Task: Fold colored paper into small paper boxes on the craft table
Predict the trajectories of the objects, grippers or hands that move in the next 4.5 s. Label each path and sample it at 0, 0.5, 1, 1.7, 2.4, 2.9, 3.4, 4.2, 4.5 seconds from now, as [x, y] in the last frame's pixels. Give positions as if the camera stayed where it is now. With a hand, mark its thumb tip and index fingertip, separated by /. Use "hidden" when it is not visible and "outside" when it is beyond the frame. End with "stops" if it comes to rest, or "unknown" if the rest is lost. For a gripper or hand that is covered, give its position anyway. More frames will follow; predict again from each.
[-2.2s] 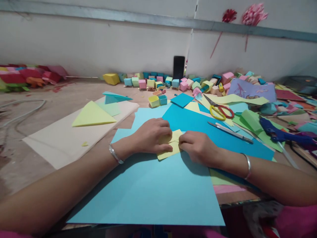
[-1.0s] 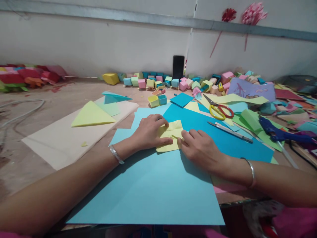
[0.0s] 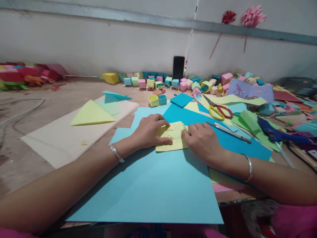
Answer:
left hand: [172, 143]/[169, 127] [172, 143]/[169, 128] [161, 135]/[174, 134] [160, 130]/[157, 138] [167, 133]/[170, 130] [163, 132]/[169, 136] [168, 139]/[169, 134] [172, 134]/[166, 136] [168, 138]/[163, 135]
right hand: [190, 133]/[187, 136] [189, 137]/[186, 141] [181, 137]/[178, 142] [180, 137]/[178, 142] [179, 137]/[178, 142] [181, 136]/[177, 138] [179, 144]/[181, 146] [178, 132]/[175, 128] [178, 134]/[178, 130]

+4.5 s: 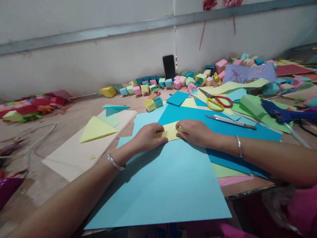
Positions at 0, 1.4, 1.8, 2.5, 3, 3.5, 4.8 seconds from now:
left hand: [168, 139]/[163, 138] [167, 137]/[177, 131] [170, 140]/[180, 138] [169, 139]/[179, 138] [169, 139]/[179, 137] [170, 139]/[180, 138] [174, 163]/[153, 162]
right hand: [178, 133]/[178, 129] [183, 146]/[184, 146] [193, 147]/[192, 147] [197, 147]/[198, 148] [198, 147]/[198, 152] [188, 143]/[187, 145] [184, 142]/[182, 141]

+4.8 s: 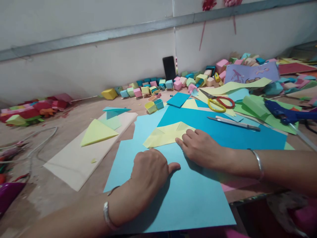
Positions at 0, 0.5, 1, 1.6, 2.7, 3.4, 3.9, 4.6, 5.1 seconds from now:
yellow origami paper: [168, 134] [168, 134] [168, 134] [170, 133] [174, 141] [172, 134] [172, 136] [166, 138] [163, 139]
left hand: [176, 166]/[154, 166] [174, 165]/[153, 146] [175, 164]/[157, 146] [161, 134]/[164, 123] [157, 143]/[167, 144] [166, 138]/[166, 138] [166, 144]/[167, 134] [161, 149]/[153, 144] [155, 155]/[145, 144]
right hand: [186, 145]/[184, 144] [186, 145]/[183, 144] [186, 145]/[183, 144] [184, 145]/[180, 144] [188, 141]/[190, 147] [180, 141]/[175, 135] [181, 137]/[178, 135] [175, 149]/[172, 147] [176, 150]/[172, 147]

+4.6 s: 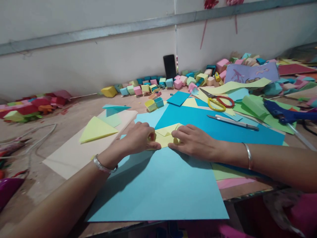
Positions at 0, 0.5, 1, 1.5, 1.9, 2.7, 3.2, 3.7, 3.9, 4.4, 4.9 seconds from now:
yellow origami paper: [166, 136] [163, 137] [169, 136] [174, 134] [174, 134] [172, 133] stops
left hand: [161, 147]/[152, 142] [155, 152]/[144, 142] [164, 136]/[156, 140] [169, 140]/[165, 143] [169, 140]/[165, 144] [164, 143]/[166, 141] [164, 151]/[166, 156] [164, 150]/[165, 156] [164, 150]/[165, 156] [167, 156]/[167, 153] [167, 151]/[166, 154]
right hand: [175, 146]/[171, 145] [176, 147]/[171, 145] [174, 148]/[175, 145] [190, 151]/[191, 154] [200, 148]/[201, 154] [188, 137]/[183, 139] [182, 146]/[176, 151] [179, 144]/[173, 146] [177, 141]/[168, 139] [178, 141]/[168, 138] [177, 138]/[168, 134]

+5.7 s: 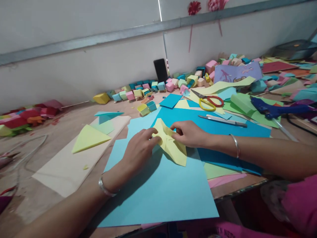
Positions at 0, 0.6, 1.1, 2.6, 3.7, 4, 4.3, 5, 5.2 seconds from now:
yellow origami paper: [168, 141] [164, 140] [165, 139] [158, 140] [164, 140] [165, 141] [165, 144] [171, 149] [170, 152]
left hand: [149, 141]/[159, 142] [146, 137]/[157, 136] [151, 129]/[149, 119] [162, 140]/[162, 129] [156, 133]/[156, 131] [156, 133]/[162, 131] [159, 136]/[158, 132] [160, 136]/[157, 136] [156, 134]/[159, 132]
right hand: [174, 135]/[171, 134] [171, 131]/[166, 126] [169, 131]/[164, 124] [164, 128]/[161, 129] [166, 125]/[164, 126] [165, 129]/[161, 127] [162, 133]/[161, 130] [161, 133]/[161, 137] [160, 130]/[158, 133]

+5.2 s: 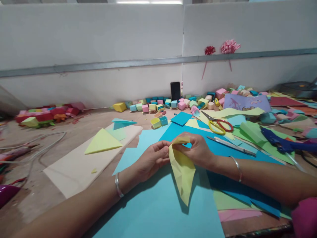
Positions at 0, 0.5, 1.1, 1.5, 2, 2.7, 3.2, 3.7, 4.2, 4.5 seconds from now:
yellow origami paper: [182, 169] [177, 171] [178, 168] [177, 171] [174, 172] [172, 175] [170, 175] [166, 172] [167, 176] [167, 181]
left hand: [172, 148]/[173, 147] [171, 154]/[172, 150] [169, 153]/[170, 150] [173, 154]/[171, 151] [163, 157]/[171, 160] [173, 158]/[174, 155] [176, 156]/[174, 154] [171, 153]/[172, 149] [170, 157]/[174, 156] [169, 159]/[171, 164]
right hand: [175, 145]/[172, 147] [175, 152]/[171, 153] [176, 147]/[175, 146] [174, 149]/[174, 152] [179, 154]/[176, 152] [174, 155]/[176, 159] [175, 155]/[175, 158] [174, 154]/[175, 155] [177, 155]/[177, 158] [178, 156]/[181, 165]

